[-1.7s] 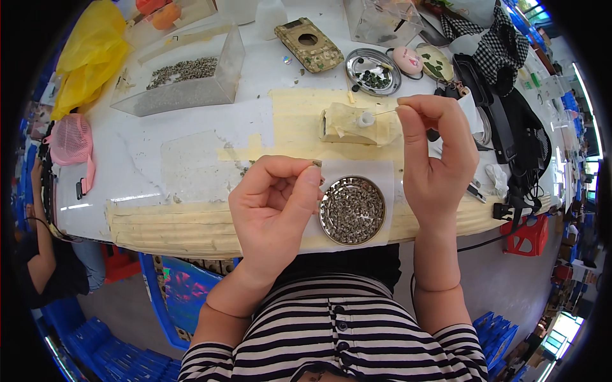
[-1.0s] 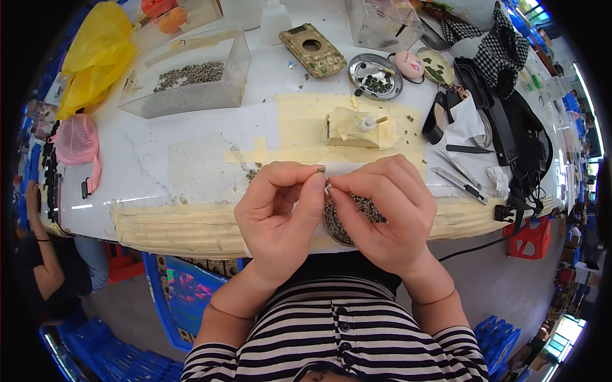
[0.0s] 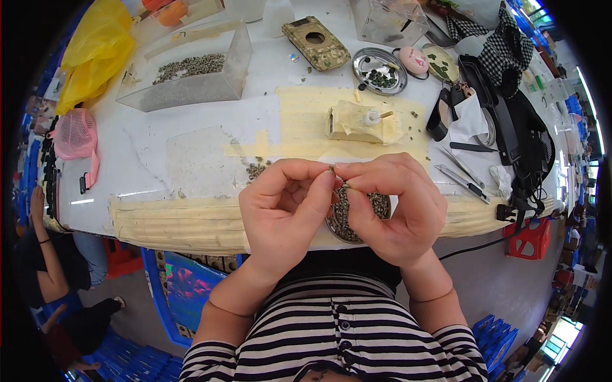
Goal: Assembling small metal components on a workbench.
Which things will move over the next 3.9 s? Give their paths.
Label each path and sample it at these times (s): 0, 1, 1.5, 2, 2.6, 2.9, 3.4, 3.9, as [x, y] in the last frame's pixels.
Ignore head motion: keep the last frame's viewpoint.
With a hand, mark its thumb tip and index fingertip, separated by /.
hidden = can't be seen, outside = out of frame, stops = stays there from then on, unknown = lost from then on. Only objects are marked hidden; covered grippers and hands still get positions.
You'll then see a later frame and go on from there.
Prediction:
small metal component: [332, 168] [338, 173] [345, 180] [344, 179] [342, 177] [341, 178] [350, 189] [359, 193]
small metal component: [345, 184] [359, 184] [350, 177] [347, 179] [345, 178] [345, 180] [353, 190] [361, 194]
left hand: [326, 182]/[327, 169] [333, 188]/[333, 172] [340, 194]/[336, 181] [339, 195]/[336, 184] [338, 190]/[336, 181] [337, 191]/[338, 183] [342, 202]/[342, 188] [346, 199]/[351, 187]
right hand: [350, 189]/[356, 181] [356, 189]/[365, 179] [355, 183]/[365, 178] [354, 181]/[362, 177] [357, 182]/[359, 176] [358, 187]/[359, 177] [359, 194]/[361, 185] [358, 196]/[370, 186]

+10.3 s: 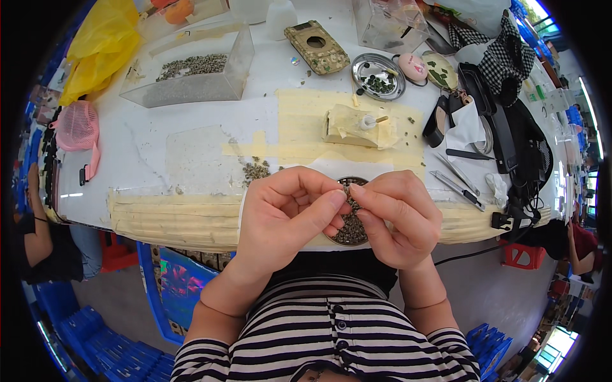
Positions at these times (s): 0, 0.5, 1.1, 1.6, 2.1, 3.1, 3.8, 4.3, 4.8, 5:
small metal component: [345, 192] [346, 191] [347, 192] [345, 195] [347, 209] [356, 249] [360, 245] [361, 244] [362, 240] [362, 238]
left hand: [335, 196]/[339, 188] [335, 195]/[339, 183] [336, 195]/[340, 183] [334, 198]/[336, 186] [337, 211]/[343, 207] [348, 251]/[352, 246] [351, 247]/[354, 244] [353, 245]/[356, 242] [352, 243]/[354, 240] [351, 242]/[355, 237]

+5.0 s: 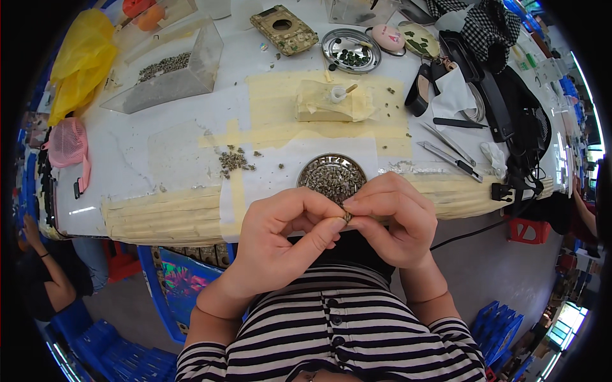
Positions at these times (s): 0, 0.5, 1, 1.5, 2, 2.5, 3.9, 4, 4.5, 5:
small metal component: [346, 218] [340, 205] [335, 203] [278, 199] [261, 177] [303, 185] [302, 174] [303, 173] [309, 170] [313, 171]
small metal component: hidden hidden hidden hidden hidden hidden [408, 136] [408, 136] [416, 137] [351, 163]
left hand: [334, 223]/[338, 217] [328, 213]/[331, 204] [321, 212]/[323, 202] [266, 202]/[268, 199] [257, 183]/[256, 171] [298, 190]/[296, 178] [296, 180]/[292, 166] [296, 179]/[293, 165] [302, 177]/[299, 166] [308, 179]/[304, 166]
right hand: [344, 220]/[352, 206] [347, 216]/[346, 200] [349, 213]/[350, 198] [379, 191]/[384, 174] [418, 160]/[424, 158] [385, 153]/[392, 148] [418, 142]/[424, 139] [414, 142]/[419, 140] [418, 134]/[424, 134] [363, 174]/[359, 159]

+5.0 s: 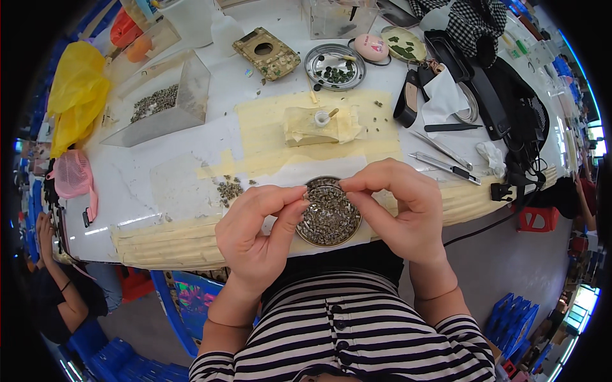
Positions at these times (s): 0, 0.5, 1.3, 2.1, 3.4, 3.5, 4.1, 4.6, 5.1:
utility knife with silver and black handle: [446, 167] [446, 167] [446, 167] [446, 167] [446, 167] [446, 167] [446, 167] [441, 164] [433, 187]
small metal component: [306, 195] [308, 201] [311, 202] [318, 202] [372, 211] [371, 239] [356, 235] [334, 208] [333, 199]
small metal component: [340, 185] [317, 202] [321, 199] [327, 198] [400, 206] [376, 237] [360, 234] hidden hidden
left hand: [302, 203]/[297, 191] [302, 209]/[302, 193] [305, 210]/[302, 194] [309, 211]/[309, 195] [359, 220]/[362, 205] [361, 244]/[368, 232] [347, 242]/[348, 233] [327, 217]/[327, 212] [326, 208]/[326, 203]
right hand: [354, 194]/[348, 181] [326, 206]/[322, 195] [326, 200]/[323, 191] [335, 200]/[329, 190] [396, 209]/[406, 197] [373, 235]/[382, 221] [353, 238]/[362, 228] [447, 171]/[451, 158] [413, 193]/[422, 181]

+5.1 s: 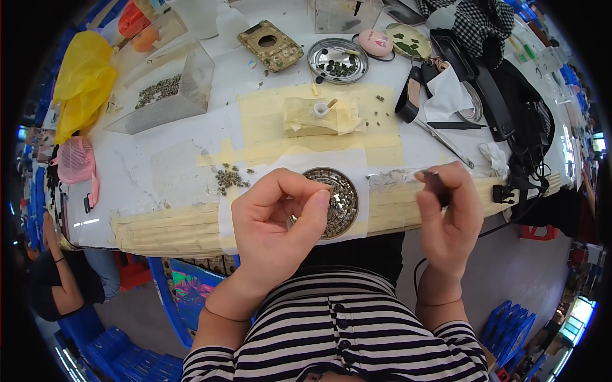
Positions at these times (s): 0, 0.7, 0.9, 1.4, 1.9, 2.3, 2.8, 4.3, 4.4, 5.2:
utility knife with silver and black handle: [434, 183] [386, 202] [363, 227] [342, 249] [354, 204] [366, 197] [362, 197] [343, 192] [342, 193] [337, 204]
small metal component: [331, 190] [332, 198] [324, 200] [312, 184] [295, 194] [295, 217] [299, 218] [266, 207] [259, 207] [271, 209]
left hand: [323, 199]/[323, 193] [318, 199]/[331, 197] [305, 186]/[314, 191] [297, 182]/[310, 184] [277, 186]/[293, 190] [285, 209]/[291, 211] [291, 214]/[294, 212] [269, 207]/[255, 203] [260, 206]/[251, 202] [264, 209]/[257, 204]
right hand: [414, 189]/[422, 177] [346, 198]/[338, 184] [332, 206]/[321, 184] [340, 207]/[319, 196] [323, 213]/[326, 174] [322, 221]/[379, 202] [316, 210]/[373, 204] [332, 213]/[348, 184] [331, 213]/[345, 185] [345, 205]/[301, 182]

